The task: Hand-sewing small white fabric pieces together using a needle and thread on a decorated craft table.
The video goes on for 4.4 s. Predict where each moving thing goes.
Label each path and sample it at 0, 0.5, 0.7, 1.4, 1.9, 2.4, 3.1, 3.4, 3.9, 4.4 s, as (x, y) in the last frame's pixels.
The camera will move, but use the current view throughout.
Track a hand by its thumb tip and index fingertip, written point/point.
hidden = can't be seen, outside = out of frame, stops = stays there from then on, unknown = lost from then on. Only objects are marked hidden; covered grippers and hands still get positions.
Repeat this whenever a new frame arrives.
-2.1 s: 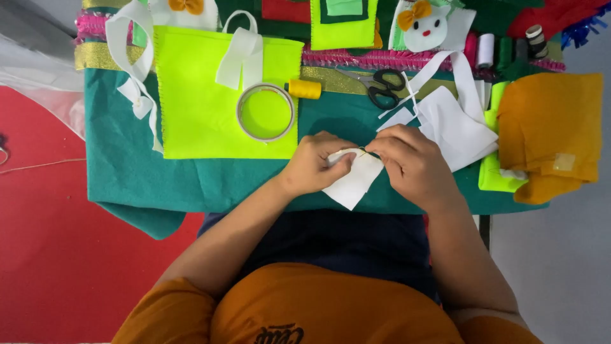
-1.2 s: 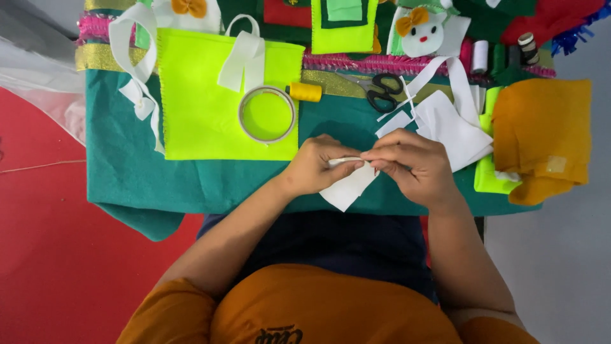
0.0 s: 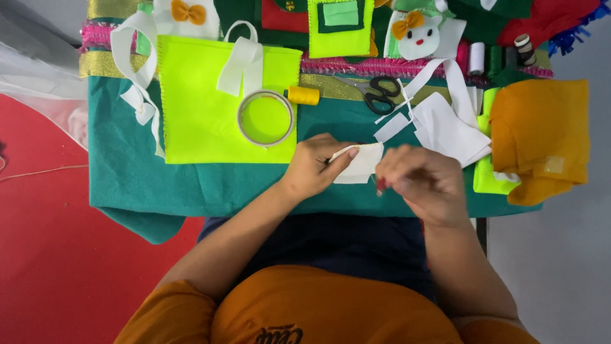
small white fabric pieces with yellow stitching: (356, 163) (355, 162) (355, 161) (357, 162) (358, 163) (360, 158) (359, 161) (354, 180) (350, 189) (346, 188)
sewing needle with yellow thread: hidden hidden hidden hidden hidden hidden (352, 143) (352, 153) (354, 157) (365, 147)
left hand: (354, 152)/(362, 147) (353, 152)/(367, 143) (355, 154)/(367, 144) (353, 154)/(367, 141) (353, 156)/(369, 141) (358, 162)/(367, 146) (358, 161)/(365, 152) (349, 157)/(338, 178) (350, 162)/(341, 184) (348, 162)/(352, 178)
right hand: (388, 184)/(388, 182) (364, 165)/(358, 162) (364, 163)/(355, 155) (368, 161)/(355, 150) (368, 161)/(353, 152) (359, 160)/(359, 156) (355, 164)/(377, 153) (371, 142)/(365, 154) (351, 145)/(350, 149) (391, 124)/(393, 122)

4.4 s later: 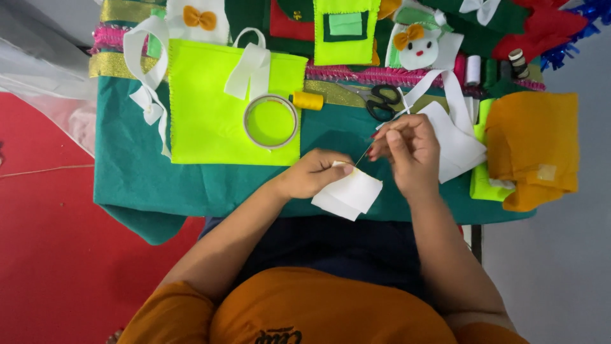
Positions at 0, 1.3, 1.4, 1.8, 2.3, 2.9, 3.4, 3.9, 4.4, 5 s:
small white fabric pieces with yellow stitching: (348, 191) (348, 188) (349, 188) (349, 188) (347, 195) (348, 197) (361, 181) (350, 191) (351, 182) (352, 174)
sewing needle with yellow thread: (368, 151) (365, 167) (365, 165) (362, 166) (362, 169) (367, 167) (373, 159) (373, 147) (383, 150) hidden
left hand: (351, 166)/(354, 181) (347, 160)/(361, 172) (349, 163)/(362, 171) (353, 164)/(354, 175) (362, 173)/(364, 171) (361, 177)/(367, 174) (368, 173)/(368, 174) (362, 170)/(367, 167) (363, 159)/(368, 156) (354, 148)/(372, 148)
right hand: (393, 129)/(395, 128) (382, 157)/(368, 166) (380, 156)/(368, 165) (365, 166)/(364, 166) (367, 161)/(361, 166) (378, 162)/(369, 163) (390, 150)/(380, 153) (395, 132)/(386, 132) (413, 143)/(411, 144) (364, 167)/(354, 160)

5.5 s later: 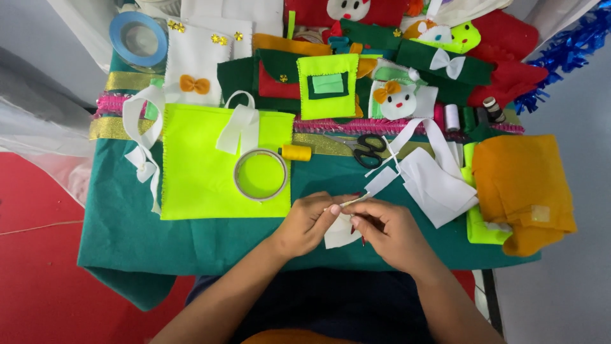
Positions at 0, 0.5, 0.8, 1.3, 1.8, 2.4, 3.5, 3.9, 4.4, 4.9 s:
sewing needle with yellow thread: hidden hidden hidden hidden (336, 197) hidden (355, 187) (351, 211) (347, 213) (352, 208)
left hand: (341, 201)/(359, 203) (341, 202)/(358, 204) (341, 209)/(360, 193) (343, 214)/(361, 194) (342, 216)/(361, 194) (333, 213)/(353, 212) (337, 219)/(352, 220) (348, 223)/(355, 223) (338, 216)/(356, 216) (336, 217)/(356, 217)
right hand: (351, 217)/(342, 210) (350, 218)/(340, 209) (353, 217)/(341, 207) (352, 215)/(364, 211) (350, 210)/(351, 222) (339, 200)/(337, 204) (369, 176)/(364, 176) (368, 201)/(353, 204) (367, 203)/(348, 209) (363, 206)/(347, 214)

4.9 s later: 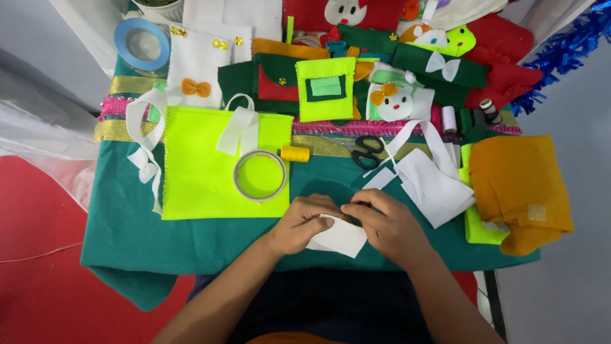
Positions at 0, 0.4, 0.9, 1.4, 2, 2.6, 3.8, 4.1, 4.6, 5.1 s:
small white fabric pieces with yellow stitching: (338, 236) (337, 238) (343, 224) (337, 216) (337, 219) (341, 219) (347, 224) stops
sewing needle with yellow thread: (350, 207) (355, 203) (361, 197) (337, 221) hidden hidden (347, 202) (356, 198) (344, 203) (344, 205)
left hand: (335, 216)/(354, 216) (338, 215)/(356, 215) (339, 211)/(350, 212) (340, 207)/(348, 207) (339, 213)/(356, 205) (342, 217)/(361, 205) (336, 212)/(351, 218) (334, 209)/(351, 216) (332, 205)/(345, 219) (336, 209)/(341, 223)
right hand: (361, 205)/(345, 213) (362, 203)/(341, 212) (376, 201)/(371, 200) (341, 230)/(337, 228) (342, 224)/(336, 227) (346, 219)/(349, 217) (346, 189)/(344, 197) (370, 180)/(362, 192) (362, 194)/(348, 197) (352, 198)/(337, 201)

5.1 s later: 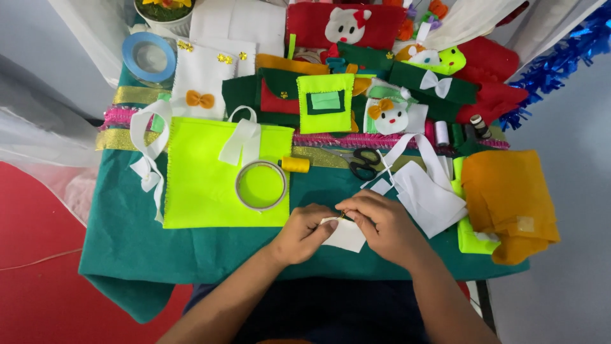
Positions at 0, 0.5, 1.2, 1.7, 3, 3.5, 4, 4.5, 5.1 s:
small white fabric pieces with yellow stitching: (345, 234) (344, 235) (345, 234) (344, 231) (346, 218) (347, 218) (348, 217) (347, 243) (342, 243)
sewing needle with yellow thread: (343, 214) (350, 212) (363, 209) hidden hidden hidden hidden (344, 222) (347, 218)
left hand: (335, 218)/(340, 231) (339, 220)/(323, 238) (341, 215)/(322, 239) (337, 216)/(338, 228) (341, 225)/(355, 205) (341, 226)/(355, 208) (342, 224)/(355, 205) (341, 226)/(356, 231) (338, 220)/(328, 242)
right hand: (351, 207)/(336, 210) (343, 215)/(333, 216) (387, 204)/(376, 203) (378, 246)/(372, 248) (350, 238)/(342, 235) (351, 235)/(342, 234) (345, 232)/(350, 243) (347, 209)/(342, 215) (356, 208)/(351, 204)

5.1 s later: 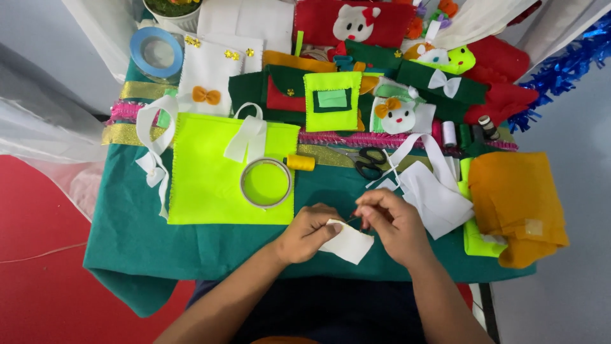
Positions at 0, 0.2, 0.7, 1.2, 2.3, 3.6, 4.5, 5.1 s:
small white fabric pieces with yellow stitching: (347, 243) (347, 242) (345, 241) (343, 241) (341, 239) (338, 254) (342, 235) (340, 237)
sewing needle with yellow thread: (353, 218) (349, 222) (349, 220) (347, 219) (347, 219) (354, 224) (348, 232) (346, 222)
left hand: (345, 219)/(334, 241) (345, 219)/(326, 242) (339, 217)/(324, 238) (337, 213)/(322, 236) (335, 213)/(320, 234) (351, 229)/(352, 233) (346, 215)/(357, 212) (343, 213)/(356, 222)
right hand: (362, 207)/(357, 203) (362, 214)/(349, 219) (371, 211)/(350, 217) (373, 209)/(348, 216) (365, 211)/(348, 216) (357, 215)/(351, 216) (351, 235)/(346, 241) (348, 232)/(338, 232)

